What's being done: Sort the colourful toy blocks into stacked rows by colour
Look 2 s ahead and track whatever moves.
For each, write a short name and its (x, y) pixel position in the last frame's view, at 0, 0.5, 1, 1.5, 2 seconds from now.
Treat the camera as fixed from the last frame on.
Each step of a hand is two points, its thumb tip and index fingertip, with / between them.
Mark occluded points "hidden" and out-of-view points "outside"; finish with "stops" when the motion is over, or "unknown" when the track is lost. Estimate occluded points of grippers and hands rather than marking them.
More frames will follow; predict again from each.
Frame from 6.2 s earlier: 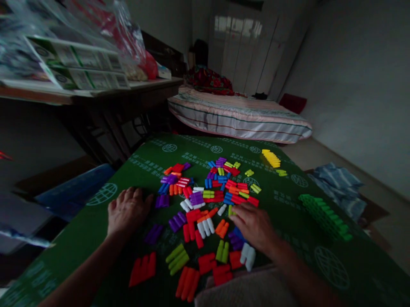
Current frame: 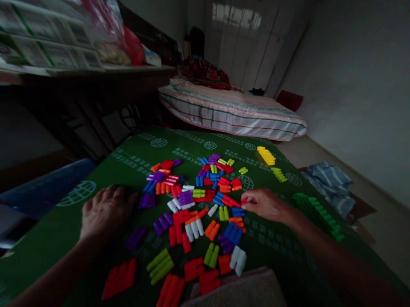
lime green two-prong block: (211, 255) (211, 255) (211, 255) (212, 266) hidden
right hand: (242, 207)/(242, 207) (225, 223)/(225, 225) (226, 233)/(222, 233) (200, 256)/(198, 257) (214, 266)/(207, 271)

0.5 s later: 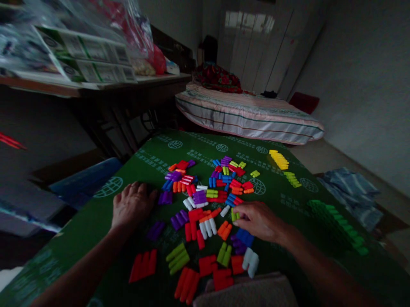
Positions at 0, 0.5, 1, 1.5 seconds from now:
lime green two-prong block: (224, 254) (224, 254) (225, 263) hidden
right hand: (237, 223)/(237, 225) (238, 233)/(234, 233) (214, 252)/(211, 252) (227, 263)/(219, 267)

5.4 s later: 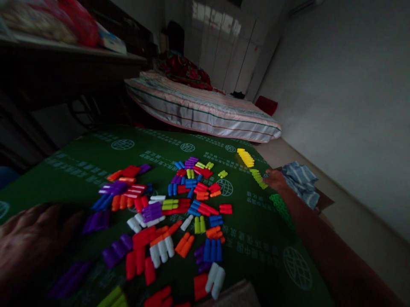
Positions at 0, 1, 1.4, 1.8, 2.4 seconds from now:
lime green three-prong block: (114, 298) (114, 298) (114, 298) (186, 237) (237, 193)

